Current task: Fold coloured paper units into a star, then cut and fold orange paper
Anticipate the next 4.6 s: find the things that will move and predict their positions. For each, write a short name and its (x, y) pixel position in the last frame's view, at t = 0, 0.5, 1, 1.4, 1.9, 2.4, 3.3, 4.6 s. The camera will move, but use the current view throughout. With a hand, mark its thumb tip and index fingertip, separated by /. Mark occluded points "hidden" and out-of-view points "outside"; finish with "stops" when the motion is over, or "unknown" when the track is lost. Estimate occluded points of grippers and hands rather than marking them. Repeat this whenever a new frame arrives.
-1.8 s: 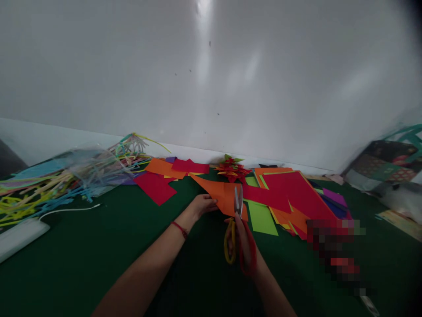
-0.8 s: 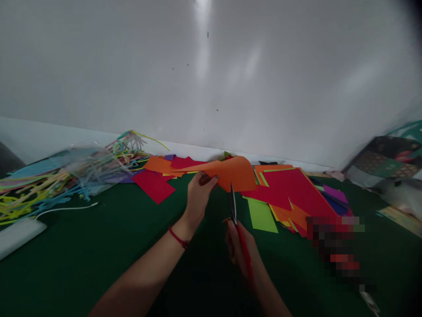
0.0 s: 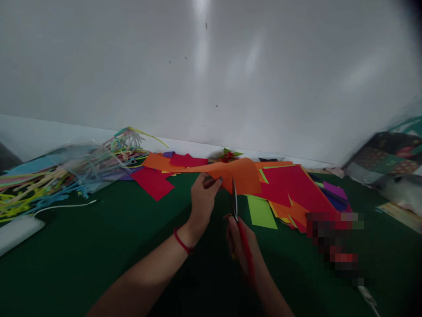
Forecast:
folded orange paper triangle: (229, 173) (229, 174) (228, 173) (228, 174) (227, 174) (228, 174) (220, 161) (203, 151)
left hand: (221, 179)/(218, 175) (222, 179)/(219, 175) (222, 179)/(219, 175) (222, 179)/(218, 175) (222, 179)/(219, 175) (222, 179)/(219, 176) (214, 170)/(215, 162) (211, 172)/(208, 169)

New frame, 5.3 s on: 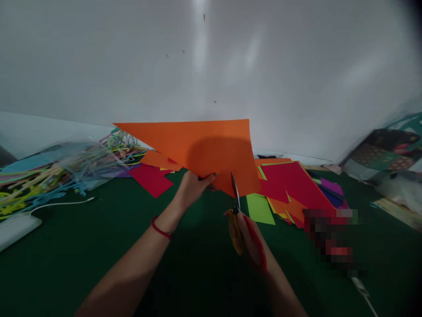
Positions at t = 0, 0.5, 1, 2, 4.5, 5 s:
folded orange paper triangle: (204, 151) (208, 153) (209, 153) (208, 153) (216, 158) (215, 158)
left hand: (218, 174)/(216, 171) (219, 178)/(218, 175) (219, 178)/(218, 175) (219, 177)/(218, 175) (229, 186)/(227, 181) (228, 187)/(227, 182)

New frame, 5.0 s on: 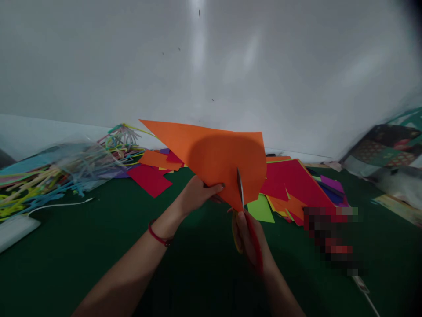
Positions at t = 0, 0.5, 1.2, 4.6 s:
folded orange paper triangle: (212, 157) (212, 157) (221, 165) (220, 170)
red and yellow scissors: (245, 217) (245, 217) (249, 221) (248, 236)
left hand: (226, 186)/(225, 181) (226, 186)/(224, 180) (213, 169)/(222, 181) (221, 190)/(221, 196)
right hand: (238, 212)/(228, 213) (237, 213)/(232, 219) (238, 214)/(234, 218) (244, 213)/(238, 228)

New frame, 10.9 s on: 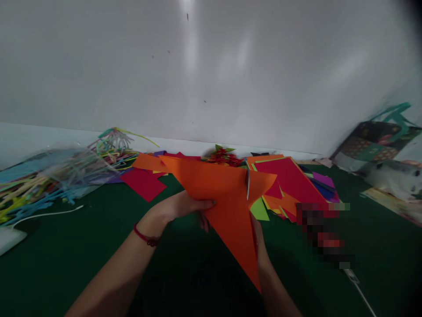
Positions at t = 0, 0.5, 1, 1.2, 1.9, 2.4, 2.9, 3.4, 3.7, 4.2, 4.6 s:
folded orange paper triangle: (223, 195) (223, 196) (208, 191) (192, 181) (194, 181) (193, 181) (194, 181) (193, 188) (204, 208) (209, 206) (208, 211)
red and yellow scissors: (249, 187) (241, 203) (235, 216) (227, 213) (227, 223) (238, 221) (260, 206) (258, 202) (264, 208) stops
orange paper strip: (261, 184) (261, 184) (261, 184) (261, 184) (261, 184) (254, 225) (265, 209) (264, 204) (271, 218) stops
left hand: (218, 203)/(216, 216) (218, 203)/(216, 215) (204, 198)/(206, 194) (195, 190)/(196, 188) (195, 190)/(198, 187) (195, 190)/(198, 187) (195, 190)/(198, 188) (197, 195)/(194, 186) (205, 213)/(202, 208) (178, 206)/(180, 204) (205, 228)/(212, 211)

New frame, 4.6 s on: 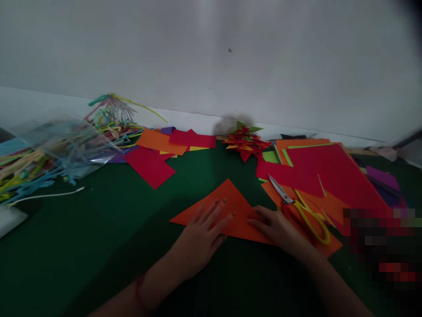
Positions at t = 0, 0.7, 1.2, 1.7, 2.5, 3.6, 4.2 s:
folded orange paper triangle: (226, 211) (226, 209) (222, 213) (226, 214) (230, 216) (225, 212) (234, 201)
left hand: (222, 236)/(232, 215) (228, 244)/(235, 222) (199, 219)/(195, 198) (194, 212)/(196, 196) (198, 209)/(193, 197) (188, 206)/(188, 210) (190, 217)/(196, 200)

